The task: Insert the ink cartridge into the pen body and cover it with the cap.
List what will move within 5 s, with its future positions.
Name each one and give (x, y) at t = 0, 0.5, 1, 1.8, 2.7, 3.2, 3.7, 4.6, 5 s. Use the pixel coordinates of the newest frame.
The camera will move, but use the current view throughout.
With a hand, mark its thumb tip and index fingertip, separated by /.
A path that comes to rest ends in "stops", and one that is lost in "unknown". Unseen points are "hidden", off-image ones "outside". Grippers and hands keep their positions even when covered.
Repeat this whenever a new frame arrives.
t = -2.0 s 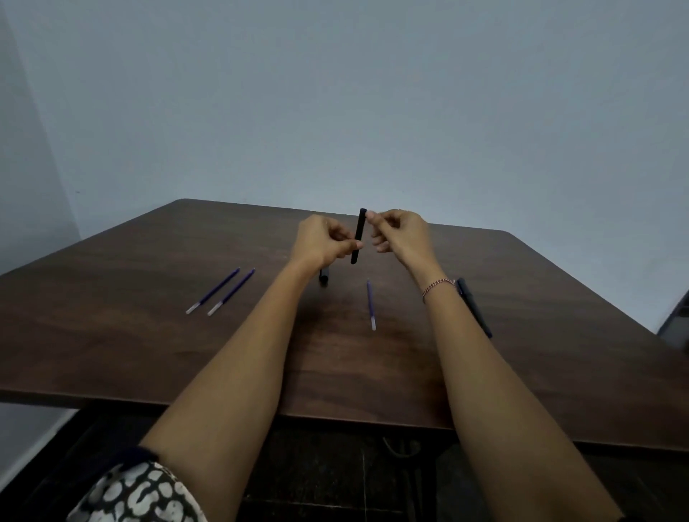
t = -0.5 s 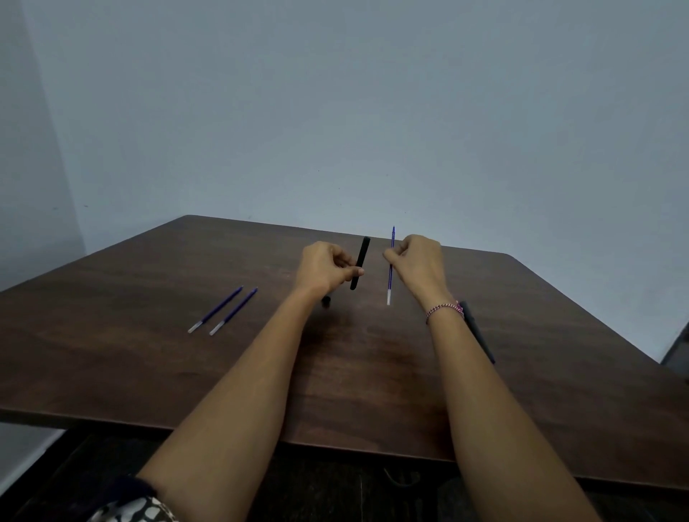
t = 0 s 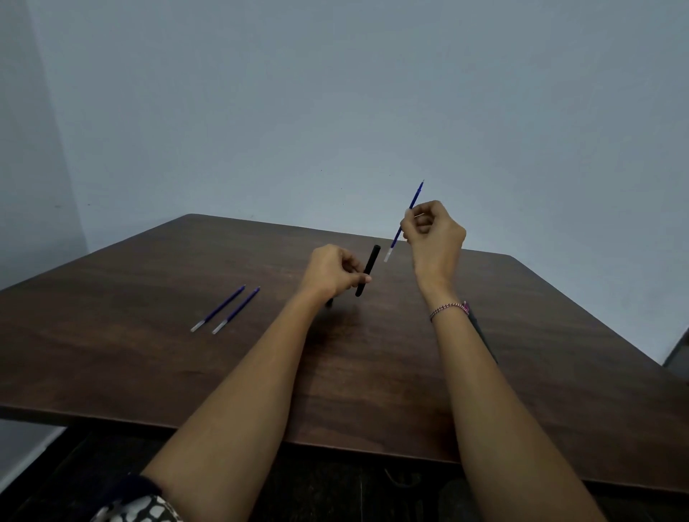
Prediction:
black pen body: (368, 270) (369, 273) (370, 265) (368, 264) (315, 223) (306, 223) (301, 222) (376, 278) (376, 280)
blue ink cartridge: (404, 222) (404, 215) (387, 234) (384, 235) (319, 191) (309, 191) (304, 189) (394, 243) (394, 246)
blue and black pen tip section: hidden hidden hidden hidden (306, 296) hidden hidden (417, 215) (415, 213)
left hand: (370, 280)/(361, 274) (371, 282)/(362, 275) (373, 274)/(363, 267) (368, 274)/(362, 266) (312, 231)/(310, 229) (305, 229)/(300, 230) (299, 228)/(296, 228) (374, 286)/(371, 280) (374, 288)/(371, 283)
right hand: (410, 214)/(410, 217) (410, 208)/(412, 211) (386, 231)/(389, 234) (393, 215)/(394, 221) (339, 256)/(333, 254) (298, 290)/(313, 289) (307, 281)/(307, 281) (414, 217)/(430, 202) (411, 216)/(426, 200)

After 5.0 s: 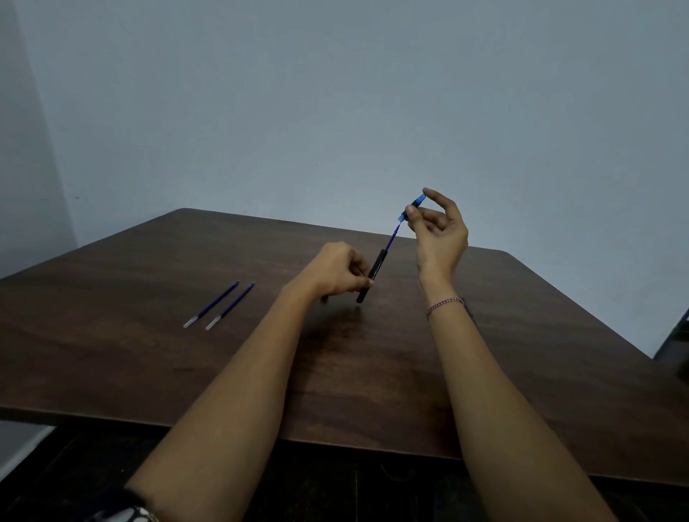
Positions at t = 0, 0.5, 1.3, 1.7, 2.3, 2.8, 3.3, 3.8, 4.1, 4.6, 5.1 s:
black pen body: (372, 276) (372, 276) (365, 271) (363, 263) stops
blue and black pen tip section: (412, 208) (411, 209) (401, 214) (383, 220) (382, 221) (381, 219) (376, 224) stops
left hand: (371, 283)/(367, 279) (370, 284)/(367, 278) (364, 277)/(360, 269) (362, 270)/(357, 262) (362, 268)/(357, 258) (364, 267)/(359, 259) (365, 274)/(358, 269) stops
right hand: (408, 211)/(423, 195) (406, 213)/(421, 196) (399, 216)/(410, 197) (377, 226)/(387, 205) (386, 223)/(385, 205) (381, 221)/(385, 203) (382, 223)/(372, 216) (380, 221)/(372, 216) (375, 225)/(373, 210) (376, 221)/(364, 223) (381, 222)/(368, 215)

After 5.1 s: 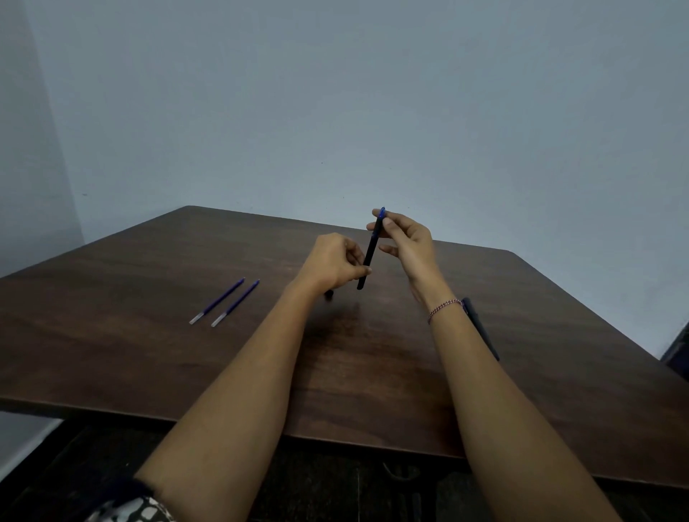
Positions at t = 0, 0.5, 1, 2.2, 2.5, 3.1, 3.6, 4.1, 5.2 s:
black pen body: (367, 263) (368, 263) (368, 264) (369, 265) (369, 266) (369, 266) (368, 266) (368, 266) (354, 240)
blue and black pen tip section: (380, 220) (381, 220) (382, 221) (383, 225) (383, 225) (381, 229) (383, 227) (381, 228) (362, 200)
left hand: (369, 270)/(362, 266) (370, 270)/(363, 264) (371, 272)/(363, 266) (373, 273)/(364, 267) (372, 274)/(364, 268) (372, 274)/(363, 270) (372, 274)/(364, 270) (373, 276)/(363, 270) (357, 248)/(350, 245)

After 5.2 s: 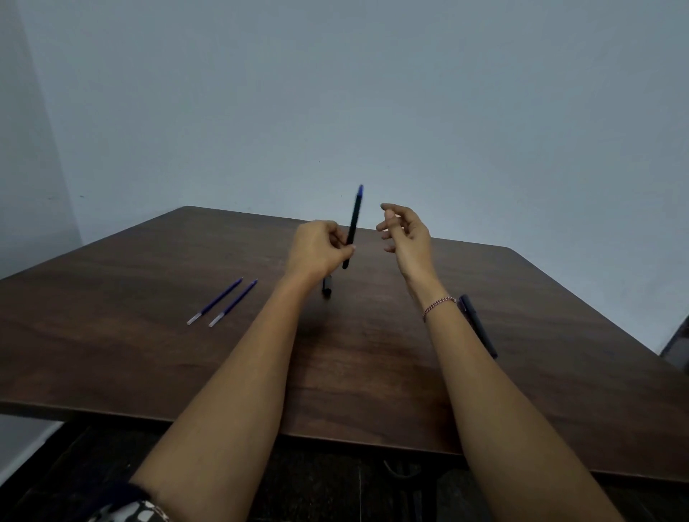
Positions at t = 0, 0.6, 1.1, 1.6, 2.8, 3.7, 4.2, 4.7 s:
black pen body: (351, 239) (328, 228) (333, 230) (352, 259) (357, 260) (371, 239) (377, 255) (409, 265)
blue and black pen tip section: (358, 198) (333, 189) (341, 194) (370, 223) hidden hidden hidden hidden
dark pen cap: (326, 287) (326, 287) (339, 281) (398, 233) (389, 220) (397, 213) (406, 218) (424, 226)
left hand: (355, 247)/(348, 243) (329, 236)/(323, 234) (334, 241)/(330, 238) (352, 266)/(345, 265) (354, 269)/(354, 263) (358, 253)/(362, 246) (371, 268)/(374, 253) (405, 299)/(406, 257)
right hand: (388, 211)/(380, 209) (324, 282)/(318, 277) (345, 288)/(342, 284) (392, 238)/(407, 221) (380, 226)/(394, 209) (365, 235)/(404, 207) (378, 241)/(413, 207) (421, 212)/(426, 212)

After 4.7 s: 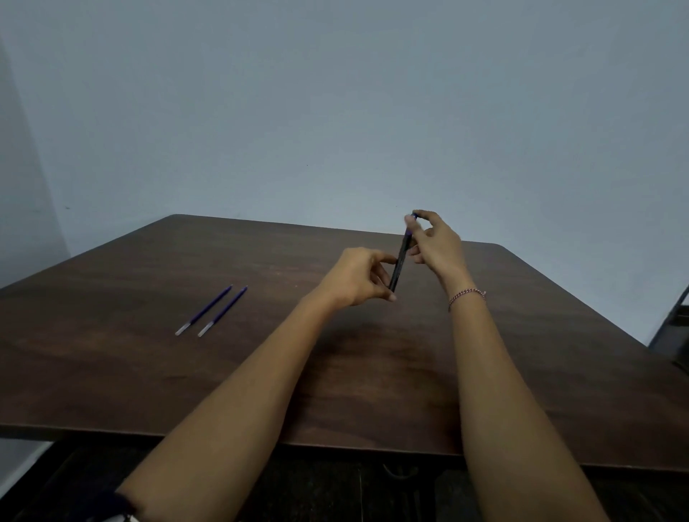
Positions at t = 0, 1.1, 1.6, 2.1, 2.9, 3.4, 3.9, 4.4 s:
black pen body: (398, 267) (461, 327) stops
dark pen cap: (410, 228) (448, 297) (448, 299) (447, 300) (450, 306) stops
left hand: (396, 302)/(395, 259) (476, 348)/(446, 273) (477, 350)/(448, 272) (473, 350)/(448, 275) (484, 353)/(456, 269) stops
right hand: (407, 214)/(413, 213) (452, 251)/(464, 285) (453, 258)/(469, 279) (451, 261)/(461, 285) (452, 264)/(454, 291) (459, 260)/(459, 290) stops

